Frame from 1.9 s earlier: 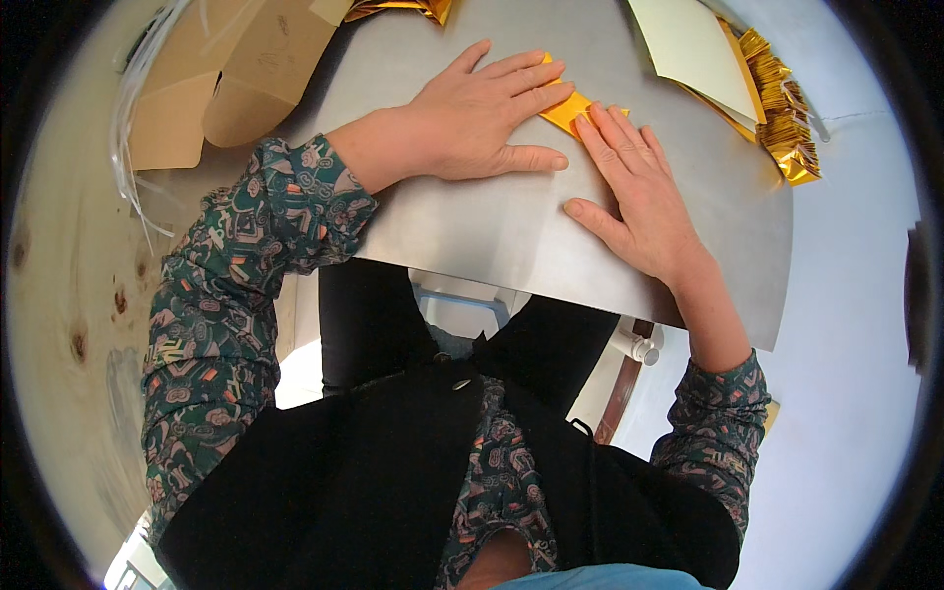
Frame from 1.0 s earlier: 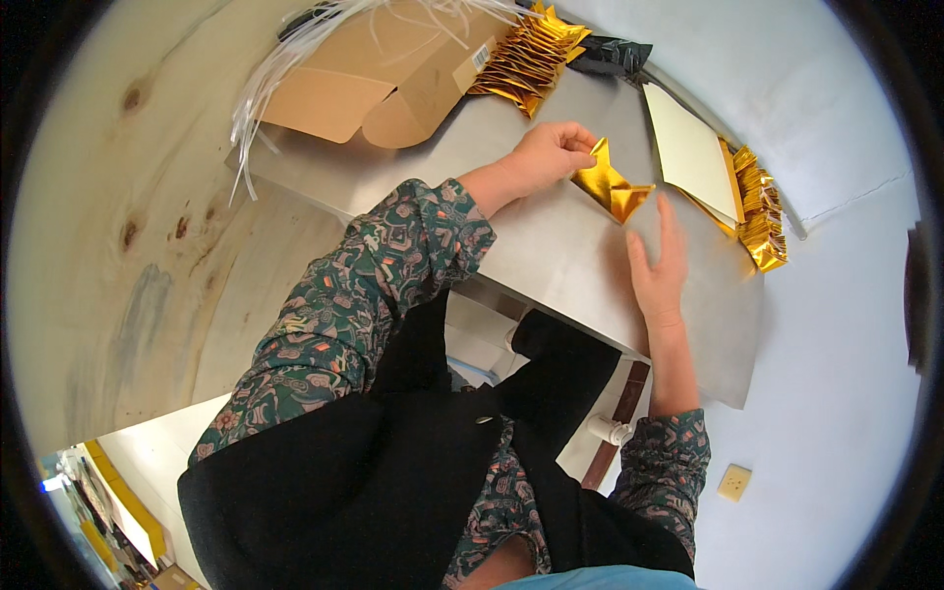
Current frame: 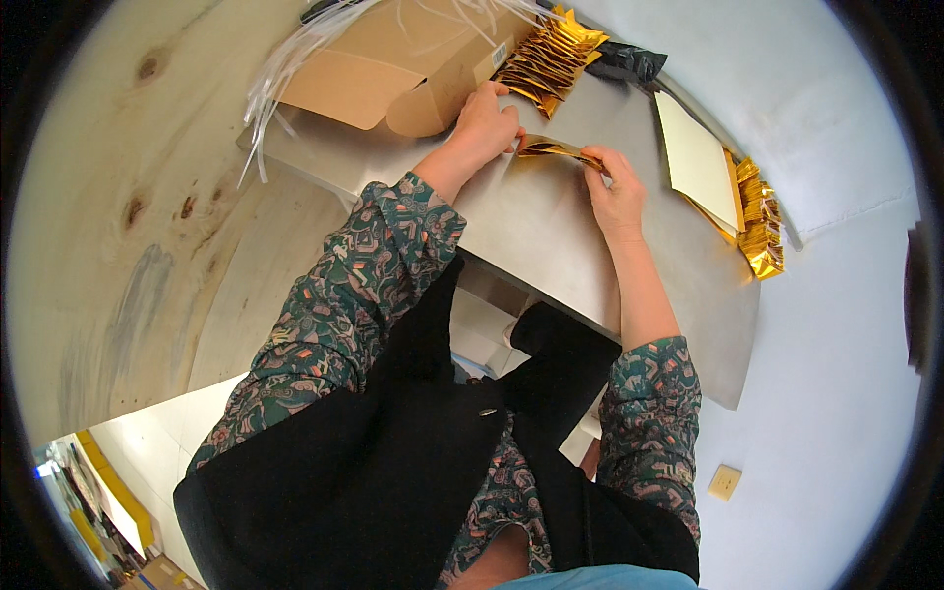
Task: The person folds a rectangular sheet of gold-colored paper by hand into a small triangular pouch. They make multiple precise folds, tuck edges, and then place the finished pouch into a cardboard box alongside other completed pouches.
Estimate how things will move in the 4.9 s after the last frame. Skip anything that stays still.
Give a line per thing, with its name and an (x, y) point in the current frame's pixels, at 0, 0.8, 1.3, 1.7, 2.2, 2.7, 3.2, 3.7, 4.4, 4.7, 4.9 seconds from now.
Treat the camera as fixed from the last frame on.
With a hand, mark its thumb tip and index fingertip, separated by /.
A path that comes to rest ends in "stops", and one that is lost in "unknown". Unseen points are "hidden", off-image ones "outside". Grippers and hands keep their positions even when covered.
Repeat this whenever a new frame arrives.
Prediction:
folded gold paper pouch: (558, 149) (556, 108) (560, 100) (563, 85) (559, 91) (558, 84) (556, 91) (557, 96) (555, 97) (555, 92) (558, 88)
left hand: (514, 108)/(501, 92) (519, 69)/(513, 52) (535, 57)/(532, 69) (541, 90)/(526, 65) (521, 80)/(496, 50) (532, 78)/(521, 75) (528, 78)/(525, 93) (525, 87)/(525, 95) (525, 88)/(529, 84) (521, 80)/(522, 69) (520, 72)/(521, 54)
right hand: (589, 165)/(589, 152) (575, 115)/(579, 106) (571, 109)/(577, 106) (569, 94)/(574, 86) (565, 95)/(571, 92) (578, 89)/(578, 91) (589, 90)/(585, 96) (588, 89)/(586, 100) (583, 92)/(582, 99) (580, 93)/(581, 92) (578, 91)/(580, 86)

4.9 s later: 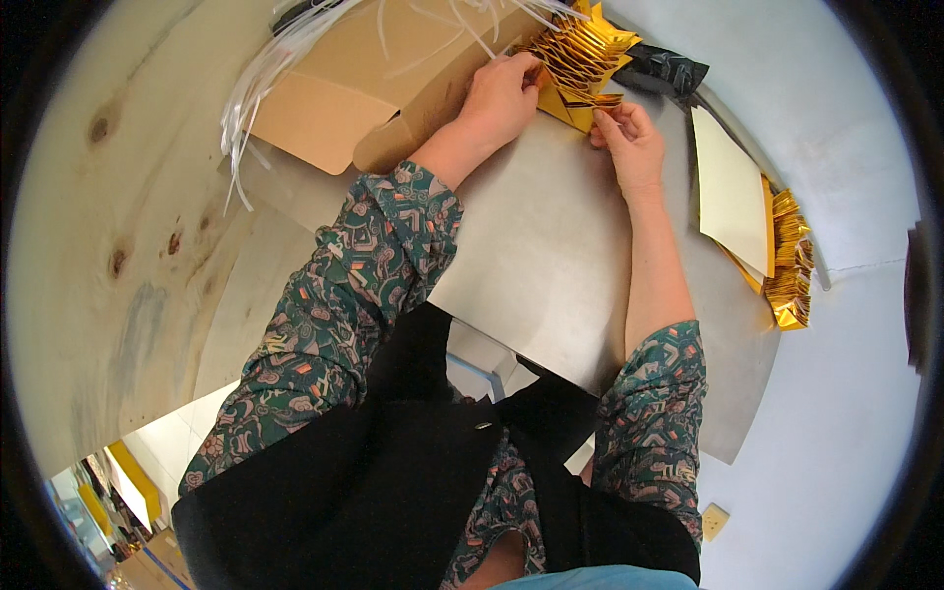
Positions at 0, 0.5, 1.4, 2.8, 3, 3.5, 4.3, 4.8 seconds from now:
folded gold paper pouch: (572, 106) (557, 104) (522, 114) stops
gold foil sheet with cream back: (730, 190) (730, 190) (696, 186) (616, 236) (597, 298) (576, 303) (623, 352) (636, 364)
left hand: (532, 83)/(536, 62) (527, 96)/(523, 72) (490, 103)/(480, 58) (584, 185)/(592, 173) (635, 265)/(631, 255) (620, 281)/(633, 259) (659, 337)/(659, 328) (668, 347)/(664, 339)
right hand: (595, 112)/(599, 106) (588, 131)/(590, 107) (648, 198)/(677, 196) (623, 318)/(618, 307) (604, 376)/(601, 364) (626, 368)/(626, 363) (686, 358)/(688, 350) (702, 358)/(709, 346)

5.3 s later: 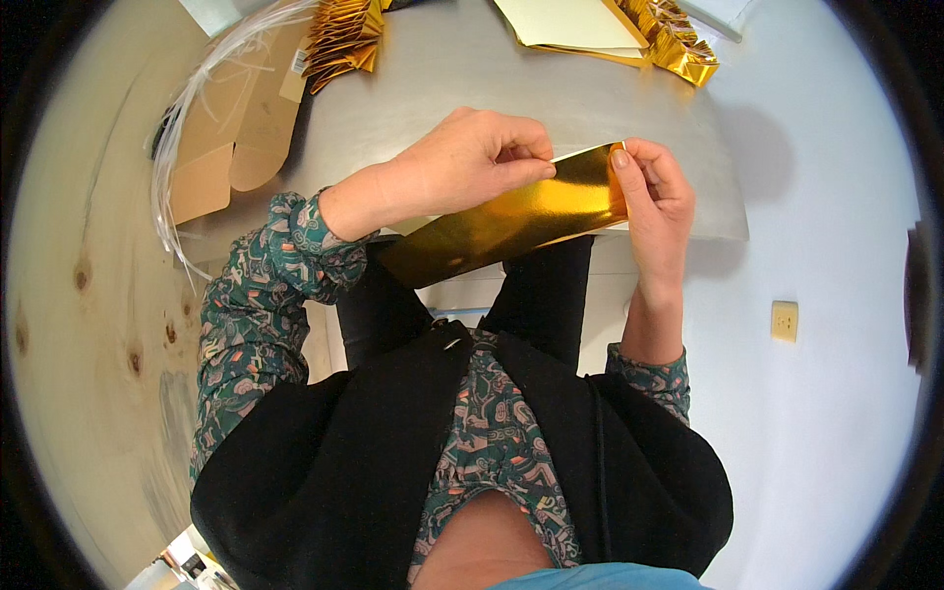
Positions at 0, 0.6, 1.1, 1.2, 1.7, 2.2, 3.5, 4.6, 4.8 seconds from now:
gold foil sheet with cream back: (509, 215) (511, 216) (514, 218) (514, 214) (574, 153) (565, 137) (504, 158) stops
left hand: (546, 171)/(536, 169) (547, 171)/(541, 164) (553, 173)/(550, 159) (545, 178)/(545, 155) (461, 130)/(464, 110) (434, 95)/(436, 91) (409, 131)/(413, 112) stops
right hand: (616, 156)/(614, 150) (618, 156)/(613, 148) (623, 153)/(620, 148) (639, 147)/(634, 142) (715, 153)/(709, 149) (718, 149)/(710, 142) (600, 137)/(610, 126) (604, 137)/(614, 133) (605, 137)/(615, 134)

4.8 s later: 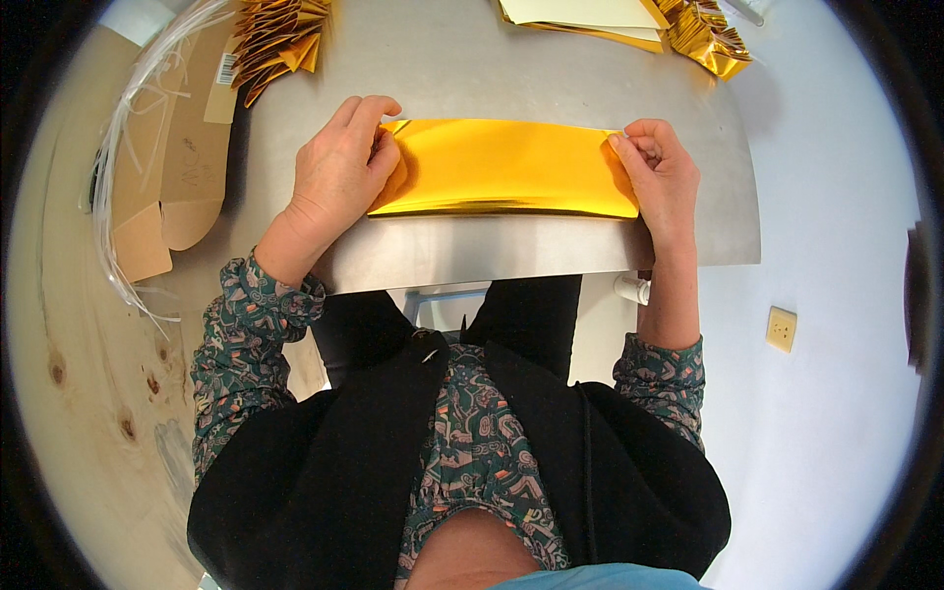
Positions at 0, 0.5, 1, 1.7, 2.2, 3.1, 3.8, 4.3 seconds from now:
gold foil sheet with cream back: (501, 167) (509, 162) (522, 176) (506, 155) (499, 145) (480, 137) (473, 127) (477, 120)
left hand: (386, 137)/(391, 113) (394, 136)/(403, 113) (430, 158)/(492, 163) (465, 168)/(474, 144) (465, 178)/(473, 120) (460, 157)/(478, 114) (462, 152)/(463, 95) (465, 154)/(464, 94)
right hand: (616, 138)/(627, 135) (612, 138)/(624, 140) (612, 147)/(633, 151) (602, 128)/(627, 141) (591, 122)/(615, 130) (416, 103)/(445, 66) (503, 132)/(541, 89) (485, 159)/(554, 92)

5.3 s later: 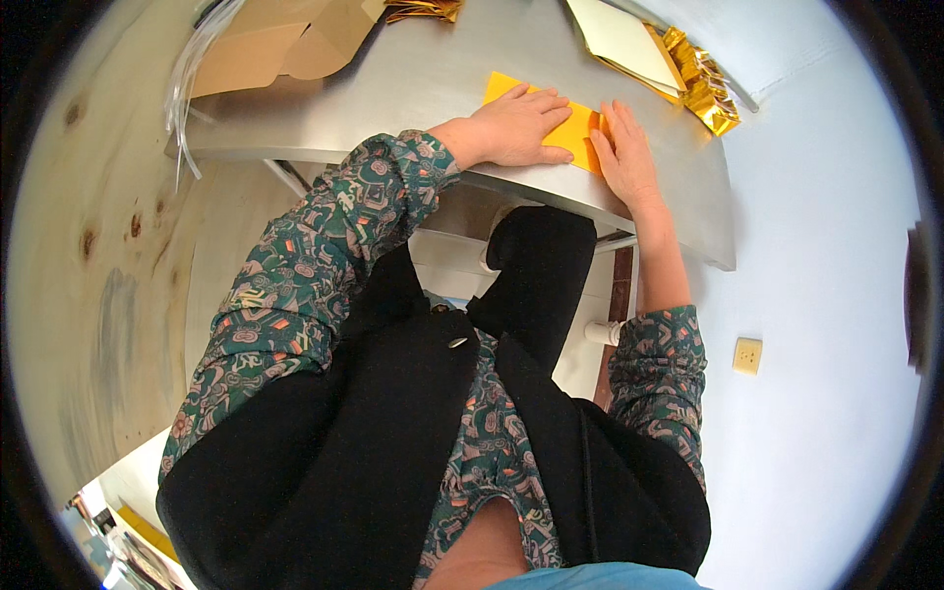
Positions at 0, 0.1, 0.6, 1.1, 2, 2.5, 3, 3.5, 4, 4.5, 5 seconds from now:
gold foil sheet with cream back: (569, 128) (566, 127) (566, 124) (564, 125) (571, 137) (588, 134) (597, 153) (592, 153) (591, 157) (592, 157) (585, 160)
left hand: (568, 156)/(567, 106) (567, 157)/(566, 107) (572, 159)/(568, 107) (573, 162)/(567, 108) (499, 146)/(479, 70) (529, 175)/(547, 129) (546, 143)/(556, 128) (543, 98)/(557, 87) (550, 153)/(556, 121) (553, 154)/(559, 122) (539, 154)/(553, 120)
right hand: (595, 130)/(604, 105) (591, 133)/(599, 109) (577, 141)/(600, 107) (581, 138)/(599, 107) (598, 152)/(615, 125) (606, 148)/(622, 118) (654, 203)/(650, 182) (643, 158)/(654, 138) (650, 162)/(677, 138) (602, 159)/(605, 135) (653, 180)/(651, 161)

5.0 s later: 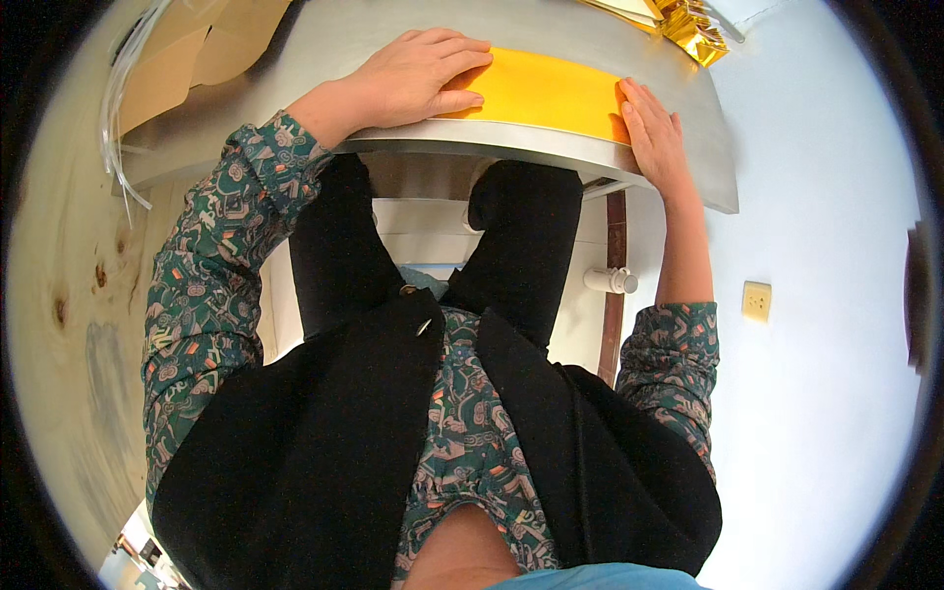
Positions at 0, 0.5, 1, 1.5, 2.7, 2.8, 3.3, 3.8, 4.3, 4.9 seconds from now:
gold foil sheet with cream back: (534, 91) (531, 90) (539, 94) (545, 83) (547, 76) (546, 74) (539, 76) (536, 75) stops
left hand: (469, 93)/(483, 52) (460, 92)/(474, 52) (447, 92)/(462, 57) (471, 109)/(470, 69) (458, 141)/(471, 76) (459, 143)/(472, 79) (460, 154)/(462, 87) (462, 153)/(460, 80) (457, 153)/(453, 79) (447, 151)/(456, 73)
right hand: (626, 106)/(623, 84) (616, 111)/(615, 84) (625, 120)/(622, 94) (529, 160)/(533, 116) (542, 83)/(545, 92) (542, 85)/(545, 92) (542, 85)/(546, 92) (543, 79)/(547, 90) (539, 77)/(544, 87) (534, 79)/(537, 87)

